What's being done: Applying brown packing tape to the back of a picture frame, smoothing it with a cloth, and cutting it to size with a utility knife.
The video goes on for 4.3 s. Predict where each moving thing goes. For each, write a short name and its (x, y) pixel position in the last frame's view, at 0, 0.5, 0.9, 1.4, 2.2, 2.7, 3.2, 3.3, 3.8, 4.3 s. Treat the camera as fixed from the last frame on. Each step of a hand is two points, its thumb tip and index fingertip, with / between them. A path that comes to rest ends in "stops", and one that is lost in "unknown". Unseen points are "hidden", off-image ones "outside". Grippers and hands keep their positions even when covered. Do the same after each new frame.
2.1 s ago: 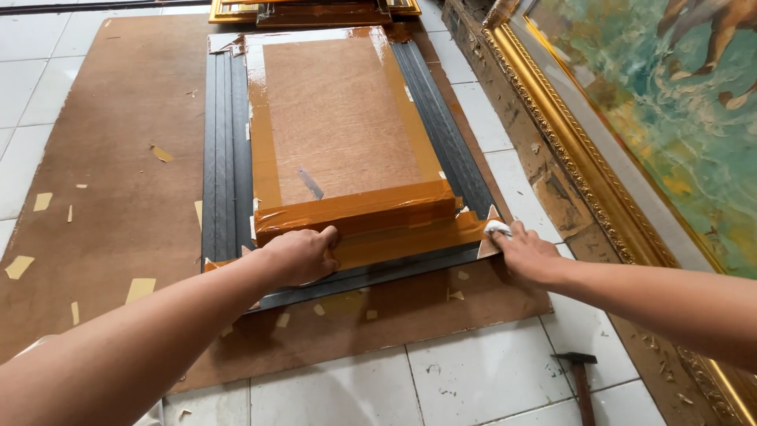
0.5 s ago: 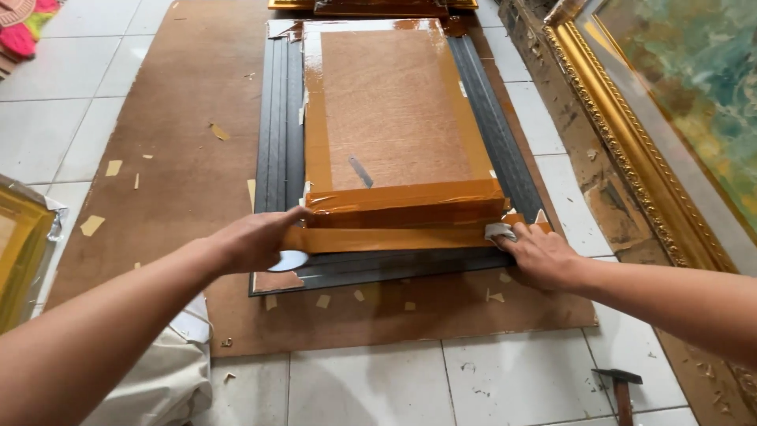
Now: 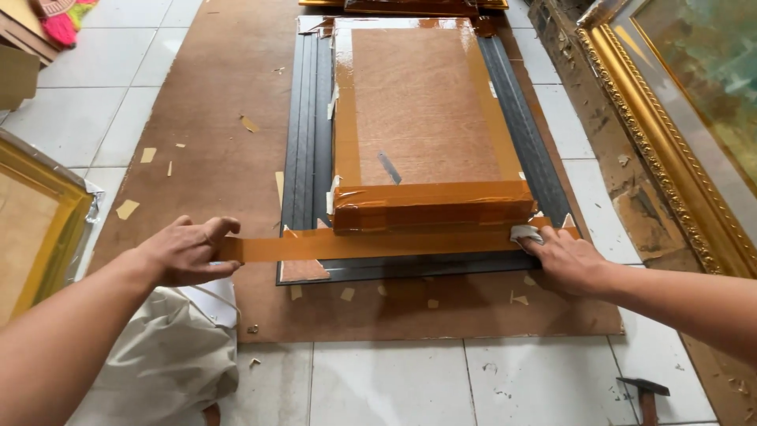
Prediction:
roll of brown packing tape: (225, 251) (236, 255) (237, 256) (239, 258) (239, 256) (278, 248) (247, 254) stops
small white rag: (525, 234) (524, 234) (493, 239) (388, 243) (398, 246) (549, 242) (437, 255) (448, 253) (540, 245) (548, 236)
left hand: (238, 265)/(236, 236) (243, 265)/(246, 244) (242, 267)/(247, 245) (243, 268)/(249, 246) (241, 263)/(246, 246) (293, 250)/(288, 237) (349, 293)/(372, 257) (351, 291)/(375, 254) (352, 284)/(377, 249) (375, 287)/(400, 249)
right hand: (532, 270)/(521, 243) (530, 269)/(519, 242) (506, 272)/(494, 251) (406, 260)/(391, 253) (422, 264)/(401, 257) (568, 258)/(555, 255) (455, 273)/(443, 269) (465, 271)/(457, 268) (544, 265)/(537, 258) (555, 262)/(551, 243)

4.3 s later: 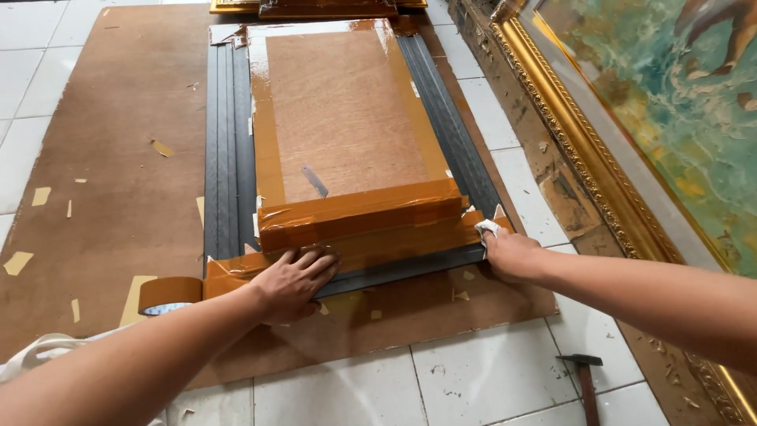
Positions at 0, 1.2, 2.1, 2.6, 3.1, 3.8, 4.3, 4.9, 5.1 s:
roll of brown packing tape: (170, 296) (170, 296) (170, 296) (174, 297) (157, 302) (147, 298) (140, 295) stops
small white rag: (486, 230) (509, 231) (328, 251) (233, 272) (225, 284) (230, 281) (377, 252) (479, 234) (442, 238)
left hand: (315, 309)/(337, 266) (309, 304)/(336, 265) (114, 281)/(122, 289) (175, 281)/(170, 263) (155, 302)/(167, 282) (187, 304)/(177, 284) (258, 324)/(279, 284) (305, 302)/(316, 269) (293, 302)/(301, 271)
right hand: (494, 254)/(490, 236) (515, 268)/(511, 236) (346, 267)/(326, 262) (246, 285)/(228, 286) (238, 294)/(220, 294) (246, 295)/(226, 293) (394, 273)/(374, 264) (491, 259)/(481, 245) (462, 267)/(443, 252)

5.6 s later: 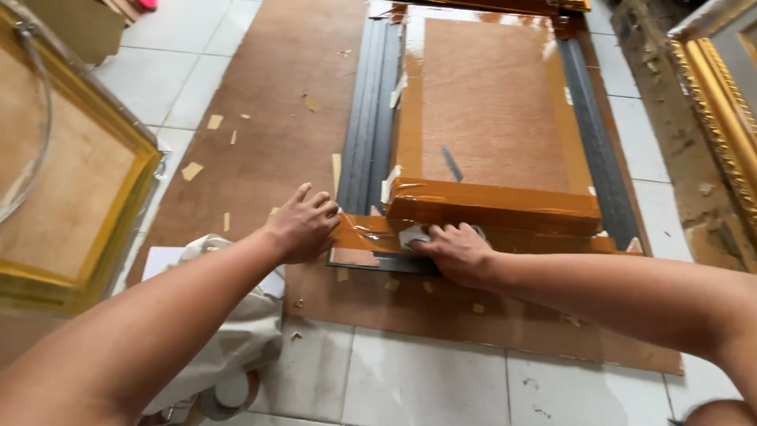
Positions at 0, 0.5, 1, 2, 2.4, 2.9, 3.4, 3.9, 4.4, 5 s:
small white rag: (414, 237) (362, 222) (342, 227) (490, 325) stops
grey utility knife blade: (452, 163) (452, 163) (452, 163) (450, 156) (438, 156) (365, 220) hidden hidden hidden hidden
left hand: (333, 241)/(332, 223) (319, 253)/(321, 236) (324, 245)/(320, 223) (412, 223)/(423, 186) (364, 222)/(372, 185) (312, 227)/(309, 215) (308, 228)/(311, 216) (308, 225)/(312, 216) (309, 227)/(312, 216) (305, 209)/(287, 219)
right hand: (438, 252)/(413, 248) (375, 242)/(366, 233) (357, 241)/(344, 237) (450, 172)/(456, 150) (442, 171)/(445, 159) (364, 219)/(361, 207) (330, 238)/(337, 241) (333, 226)/(337, 237) (318, 266)/(326, 273) (331, 234)/(335, 240)

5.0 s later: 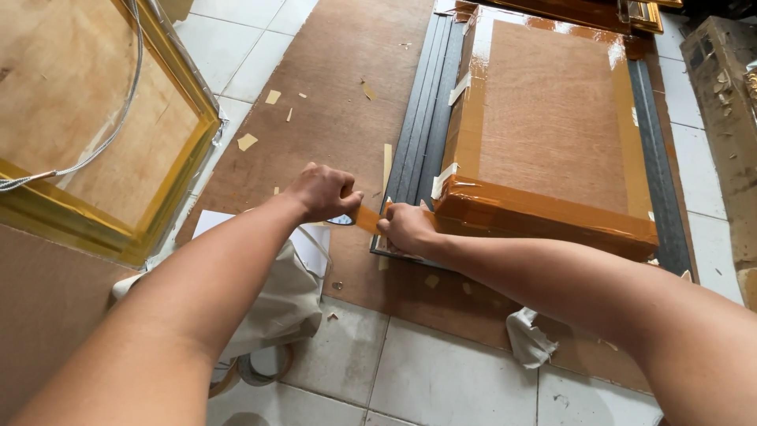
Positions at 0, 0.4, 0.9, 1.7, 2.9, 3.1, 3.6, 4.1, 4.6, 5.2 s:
roll of brown packing tape: (342, 212) (342, 214) (355, 202) (573, 183) (563, 184) (580, 186) (617, 198) (611, 211) (608, 221) (545, 263)
small white rag: (530, 337) (530, 337) (530, 337) (603, 229) (617, 169) stops
left hand: (363, 195)/(343, 201) (359, 196)/(340, 202) (369, 213)/(349, 199) (558, 168)/(549, 175) (524, 203)/(538, 190) (540, 205)/(558, 194) (569, 219)/(587, 210) (569, 224)/(579, 215) (571, 232)/(563, 208) (527, 277)/(517, 249)
right hand: (382, 223)/(384, 229) (371, 234)/(375, 244) (472, 298)/(476, 296) (621, 203)/(624, 204) (576, 192)/(559, 165) (590, 190)/(580, 174) (617, 202)/(620, 188) (633, 214)/(623, 202) (648, 210)/(639, 210) (710, 300)/(710, 303)

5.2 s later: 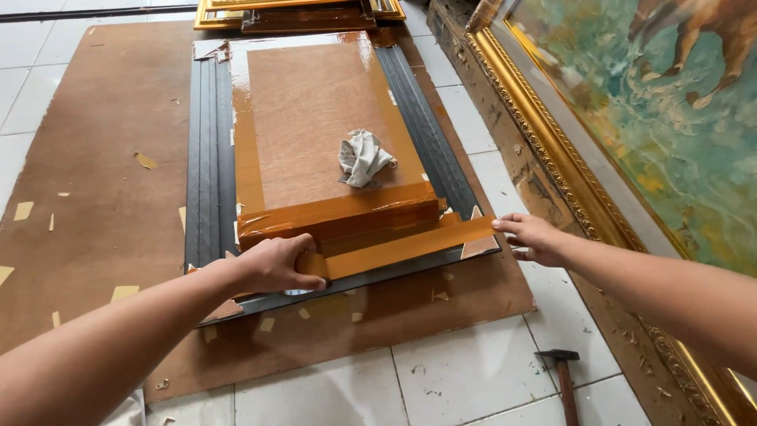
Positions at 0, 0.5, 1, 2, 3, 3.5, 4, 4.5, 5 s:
roll of brown packing tape: (306, 271) (310, 270) (314, 272) (314, 273) (317, 274) (317, 269) (190, 290) (129, 314) (121, 319)
left hand: (322, 283)/(314, 259) (328, 262)/(319, 255) (331, 262)/(322, 258) (332, 262)/(329, 251) (333, 263)/(328, 253) (333, 260)/(315, 269) (186, 303)/(198, 278) (145, 319)/(139, 296) (139, 327)/(143, 296)
right hand: (490, 224)/(494, 225) (495, 242)/(504, 236) (494, 236)/(494, 236) (490, 237)/(493, 236) (489, 230)/(495, 244) (499, 237)/(498, 243) (498, 236)/(500, 236) (461, 172)/(466, 169) (372, 146)/(358, 136)

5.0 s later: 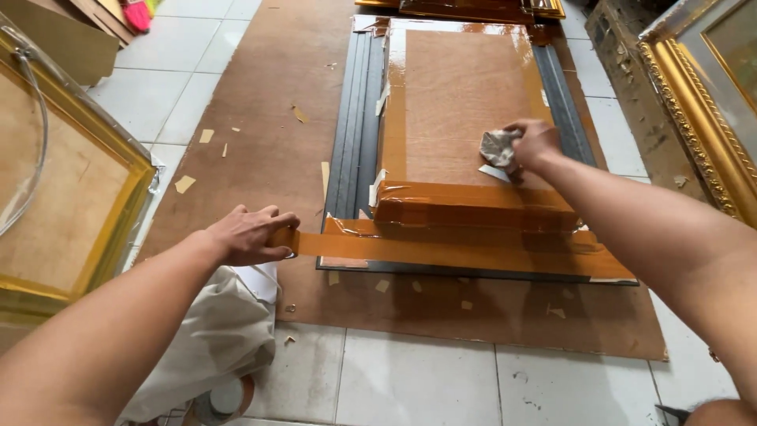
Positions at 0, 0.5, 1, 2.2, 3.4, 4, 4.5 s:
small white rag: (500, 148) (505, 126) (462, 241) (355, 243) (457, 248) (537, 262) (611, 273)
left hand: (290, 254)/(294, 229) (291, 255)/(299, 232) (292, 258)/(300, 236) (298, 256)/(304, 232) (354, 269)/(364, 245) (419, 282)/(450, 258) (427, 286)/(466, 263)
right hand: (515, 142)/(502, 129) (528, 91)/(519, 115) (441, 221)/(439, 219) (359, 303)/(347, 254) (466, 300)/(433, 264) (555, 327)/(512, 267) (627, 304)/(616, 257)

